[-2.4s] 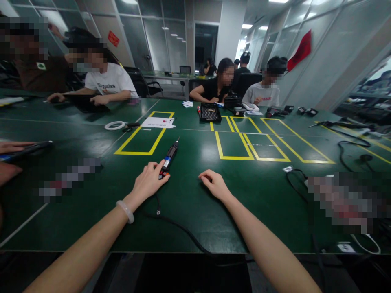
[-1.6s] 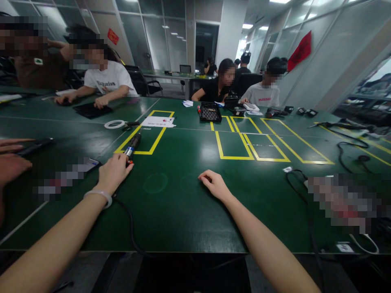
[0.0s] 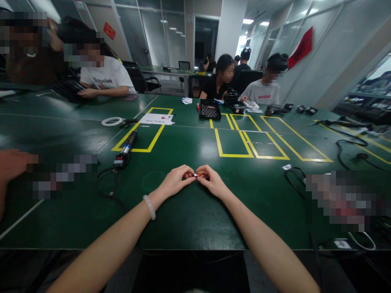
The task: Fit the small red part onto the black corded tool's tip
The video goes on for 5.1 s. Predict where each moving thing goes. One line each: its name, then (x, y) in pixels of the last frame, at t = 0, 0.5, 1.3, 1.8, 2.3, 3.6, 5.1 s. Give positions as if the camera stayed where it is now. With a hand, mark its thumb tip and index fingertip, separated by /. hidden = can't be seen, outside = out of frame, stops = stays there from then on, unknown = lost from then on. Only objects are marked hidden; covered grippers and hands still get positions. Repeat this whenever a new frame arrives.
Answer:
black corded electric screwdriver: (126, 149) (126, 149) (152, 153) (194, 161) (193, 162) (166, 155) (131, 149)
small red part: (195, 175) (196, 176) (197, 175) (198, 174) (196, 177) hidden (172, 168)
left hand: (196, 178)/(195, 176) (164, 154)/(162, 149) (157, 169)/(150, 156) (195, 183)/(194, 165) (195, 183)/(193, 165) (166, 170)/(163, 157) (173, 160)/(175, 162)

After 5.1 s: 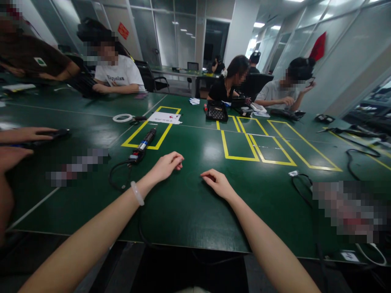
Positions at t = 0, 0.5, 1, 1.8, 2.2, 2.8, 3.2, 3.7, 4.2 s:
black corded electric screwdriver: (143, 146) (143, 146) (143, 146) (143, 146) (143, 146) (146, 145) (148, 144) (187, 154) (202, 162)
small red part: (181, 166) (201, 179) (203, 176) stops
left hand: (182, 158)/(184, 160) (203, 178)/(207, 168) (203, 177)/(202, 175) stops

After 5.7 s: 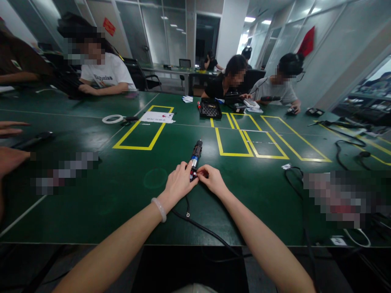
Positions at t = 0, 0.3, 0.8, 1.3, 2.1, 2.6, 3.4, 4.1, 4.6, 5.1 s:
black corded electric screwdriver: (195, 160) (195, 160) (196, 158) (175, 150) (134, 141) (130, 144) (130, 144) (130, 144) (156, 150) (181, 156)
left hand: (196, 177)/(193, 163) (197, 177)/(194, 164) (196, 175)/(192, 161) (176, 163)/(170, 152) (136, 154)/(130, 149) unknown

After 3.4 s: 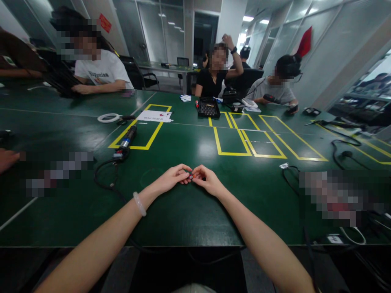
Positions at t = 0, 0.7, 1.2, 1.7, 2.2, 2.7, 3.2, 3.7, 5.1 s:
black corded electric screwdriver: (125, 144) (125, 144) (152, 150) (178, 156) (192, 160) (193, 160) (190, 160) (175, 152) (130, 144)
small red part: (191, 176) (191, 176) (192, 174) (193, 173) (194, 173) (194, 173) hidden hidden (155, 157)
left hand: (190, 174)/(192, 171) (153, 152)/(151, 145) unknown
right hand: (192, 180)/(192, 175) (194, 179)/(191, 175) (193, 177)/(192, 173) (195, 175)/(197, 172) (197, 176)/(197, 175) (197, 174)/(196, 178) stops

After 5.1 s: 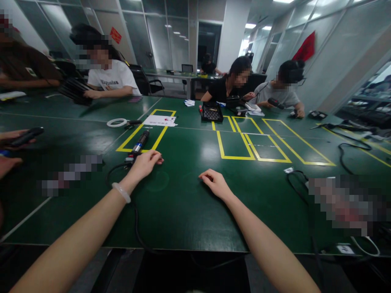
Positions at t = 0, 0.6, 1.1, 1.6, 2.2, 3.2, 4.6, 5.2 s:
black corded electric screwdriver: (138, 147) (138, 147) (138, 147) (141, 146) (142, 147) (196, 164) (186, 158) (138, 147)
small red part: (161, 160) (196, 180) (197, 178) (197, 178) (196, 179) (201, 177) hidden hidden
left hand: (161, 155)/(162, 157) (196, 174)/(200, 173) (197, 180)/(197, 177) (151, 156)/(141, 146) (147, 161)/(140, 154) (200, 186)/(195, 169) (188, 172)/(186, 160) (142, 158)/(138, 152)

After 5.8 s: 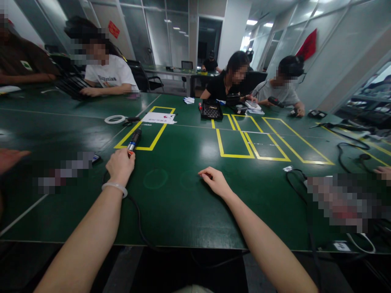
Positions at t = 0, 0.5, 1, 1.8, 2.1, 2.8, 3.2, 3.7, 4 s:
black corded electric screwdriver: (133, 144) (132, 147) (132, 147) (132, 147) (133, 145) (172, 153) (194, 162) stops
left hand: (135, 152)/(131, 153) (195, 176)/(199, 165) (195, 174)/(199, 166) (176, 161)/(175, 151) (141, 156)/(129, 148) (176, 170)/(171, 155) (194, 181)/(194, 163) (195, 180)/(195, 164) (196, 178)/(196, 162)
right hand: (203, 175)/(199, 175) (198, 181)/(195, 174) (196, 181)/(197, 178) (197, 179)/(198, 176) (197, 180)/(198, 176) (199, 177)/(199, 174) stops

